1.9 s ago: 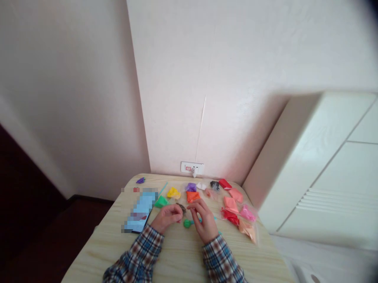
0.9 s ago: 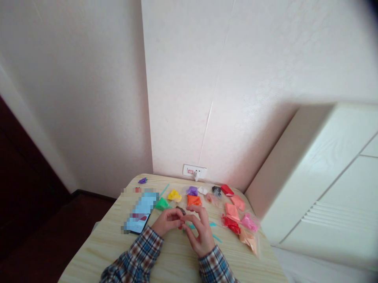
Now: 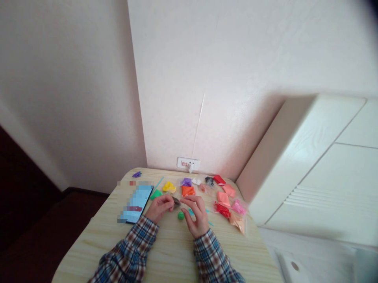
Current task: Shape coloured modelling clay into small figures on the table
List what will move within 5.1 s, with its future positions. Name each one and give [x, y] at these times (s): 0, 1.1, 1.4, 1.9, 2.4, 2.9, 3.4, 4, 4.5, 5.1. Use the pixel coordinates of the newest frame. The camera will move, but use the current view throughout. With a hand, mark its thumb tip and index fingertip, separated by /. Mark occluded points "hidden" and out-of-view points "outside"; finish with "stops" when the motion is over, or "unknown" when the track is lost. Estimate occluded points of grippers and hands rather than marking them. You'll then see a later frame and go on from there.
green clay ball figure: [181, 215] [181, 215] [181, 215] [181, 215] [181, 215] [181, 215] [182, 216] [179, 214] [178, 211] [175, 206]
small brown clay stem: [180, 203] [175, 205] [195, 185] [178, 208] [178, 211] [195, 197] [198, 195] [189, 202] [186, 204] [186, 205]
left hand: [174, 203]/[172, 206] [175, 206]/[174, 208] [174, 204]/[173, 205] [178, 209]/[176, 211] [179, 212]/[176, 215] [184, 220]/[185, 210] [180, 222]/[185, 212] [178, 218]/[182, 211] [179, 215]/[182, 209] [177, 208]/[178, 203]
right hand: [184, 210]/[180, 201] [183, 212]/[176, 203] [202, 194]/[197, 188] [181, 210]/[177, 207] [180, 213]/[177, 212] [197, 197]/[196, 197] [203, 192]/[202, 194] [189, 202]/[189, 202] [187, 205]/[185, 206] [187, 205]/[185, 206]

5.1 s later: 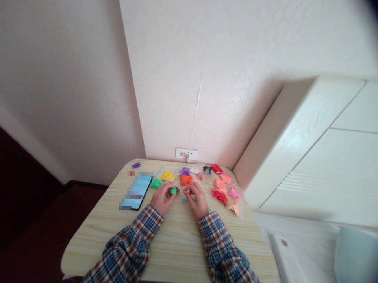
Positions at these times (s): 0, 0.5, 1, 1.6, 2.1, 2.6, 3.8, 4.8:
green clay ball figure: [173, 192] [175, 190] [181, 157] [175, 128] [177, 129] [177, 129] [180, 130] [181, 128]
small brown clay stem: [184, 191] [183, 190] [198, 157] [189, 150] [188, 151] [188, 151] [191, 152] [192, 153]
left hand: [175, 194]/[176, 189] [177, 194]/[176, 188] [181, 167]/[183, 161] [183, 154]/[182, 144] [185, 155]/[185, 146] [185, 156]/[185, 146] [187, 155]/[189, 148] [188, 150]/[193, 149]
right hand: [185, 191]/[183, 192] [185, 190]/[183, 191] [201, 156]/[199, 157] [193, 149]/[190, 149] [192, 150]/[190, 151] [192, 149]/[189, 151] [193, 149]/[191, 151] [195, 151]/[192, 154]

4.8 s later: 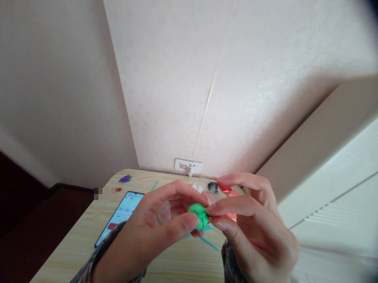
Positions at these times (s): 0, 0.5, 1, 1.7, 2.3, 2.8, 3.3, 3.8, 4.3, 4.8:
green clay ball figure: [198, 217] [202, 221] [204, 228] [205, 230] [203, 234] [204, 232] [210, 236] [215, 253] [205, 248] [200, 249]
small brown clay stem: [209, 217] [212, 217] [215, 224] [217, 225] [214, 225] [215, 220] [215, 217] [220, 230] [210, 243] [200, 234]
left hand: [203, 219]/[211, 210] [204, 217]/[213, 213] [205, 213]/[215, 221] [203, 218]/[210, 219] [203, 247]/[211, 221] [199, 247]/[211, 216] unknown
right hand: [215, 215]/[209, 218] [220, 215]/[212, 215] [221, 223]/[210, 223] [210, 251]/[203, 212] [207, 261]/[198, 221] [209, 259]/[197, 217] [213, 256]/[200, 221] outside/[196, 238] [197, 253]/[193, 228] [195, 265]/[189, 232]

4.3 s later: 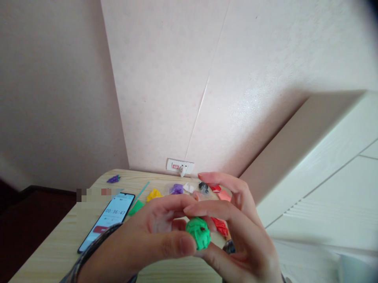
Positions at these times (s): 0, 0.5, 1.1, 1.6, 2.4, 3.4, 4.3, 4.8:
green clay ball figure: [198, 234] [193, 238] [185, 253] [193, 240] [195, 243] [196, 249] [198, 234] [198, 237]
small brown clay stem: [203, 230] [193, 224] [178, 240] [181, 233] [183, 237] [182, 245] [186, 231] [185, 235]
left hand: [204, 247]/[210, 235] [168, 214]/[179, 205] [187, 273]/[192, 247] [188, 261]/[189, 227] [186, 240]/[185, 247] [188, 238]/[187, 251] [183, 230]/[184, 227] [186, 235]/[186, 240]
right hand: [190, 241]/[187, 218] [188, 252]/[182, 224] [183, 270]/[170, 233] [194, 253]/[185, 230] [194, 254]/[184, 229] [197, 264]/[183, 237] [203, 232]/[191, 217] [203, 235]/[190, 218]

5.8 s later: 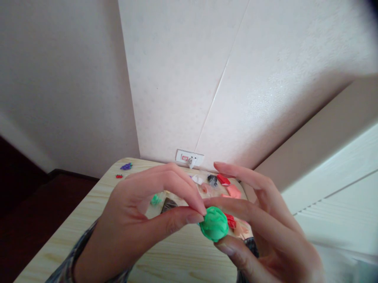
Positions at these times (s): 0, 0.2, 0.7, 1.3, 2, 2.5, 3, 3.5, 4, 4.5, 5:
green clay ball figure: [214, 224] [216, 228] [213, 217] [208, 212] [196, 237] [178, 230] [176, 231] [174, 223] [171, 224] [163, 216] [179, 223]
small brown clay stem: [204, 215] [205, 218] [202, 204] hidden hidden hidden [176, 227] hidden hidden hidden [184, 215]
left hand: [206, 211]/[203, 221] [207, 209]/[201, 220] [204, 203]/[195, 207] [209, 216]/[208, 197] [197, 240]/[200, 230] [178, 233]/[179, 228] [174, 237]/[177, 228] [174, 228]/[175, 219] [170, 228]/[173, 222] [164, 223]/[166, 211] [176, 232]/[182, 197]
right hand: [216, 233]/[203, 210] [218, 237]/[203, 213] [214, 219]/[205, 200] [211, 216]/[210, 201] [219, 213]/[217, 211] [213, 216]/[209, 215] [211, 218]/[207, 217] [200, 229]/[192, 227] [204, 226]/[197, 225] [202, 231]/[193, 228] [187, 263]/[179, 207]

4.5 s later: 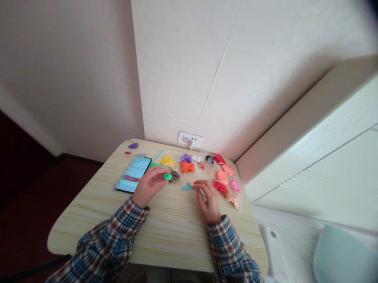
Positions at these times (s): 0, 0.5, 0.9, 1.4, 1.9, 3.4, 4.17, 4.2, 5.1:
green clay ball figure: [168, 177] [183, 162] [213, 138] [207, 134] [207, 133] [207, 131] [208, 133] [208, 133] [205, 140]
small brown clay stem: hidden [187, 157] [217, 135] [211, 133] [210, 135] [206, 125] [206, 129] [206, 129] [212, 138]
left hand: [169, 181]/[170, 174] [181, 165]/[185, 148] [211, 141]/[213, 128] [205, 133]/[211, 123] [204, 130]/[210, 123] [209, 126]/[210, 123] [207, 131]/[210, 125] [206, 131]/[210, 125] [213, 144]/[208, 136]
right hand: [198, 190]/[192, 189] [189, 173]/[184, 149] [211, 144]/[209, 131] [201, 142]/[201, 131] [204, 139]/[204, 130] [208, 137]/[207, 128] [210, 136]/[202, 132] [210, 136]/[203, 132] [216, 136]/[211, 137]

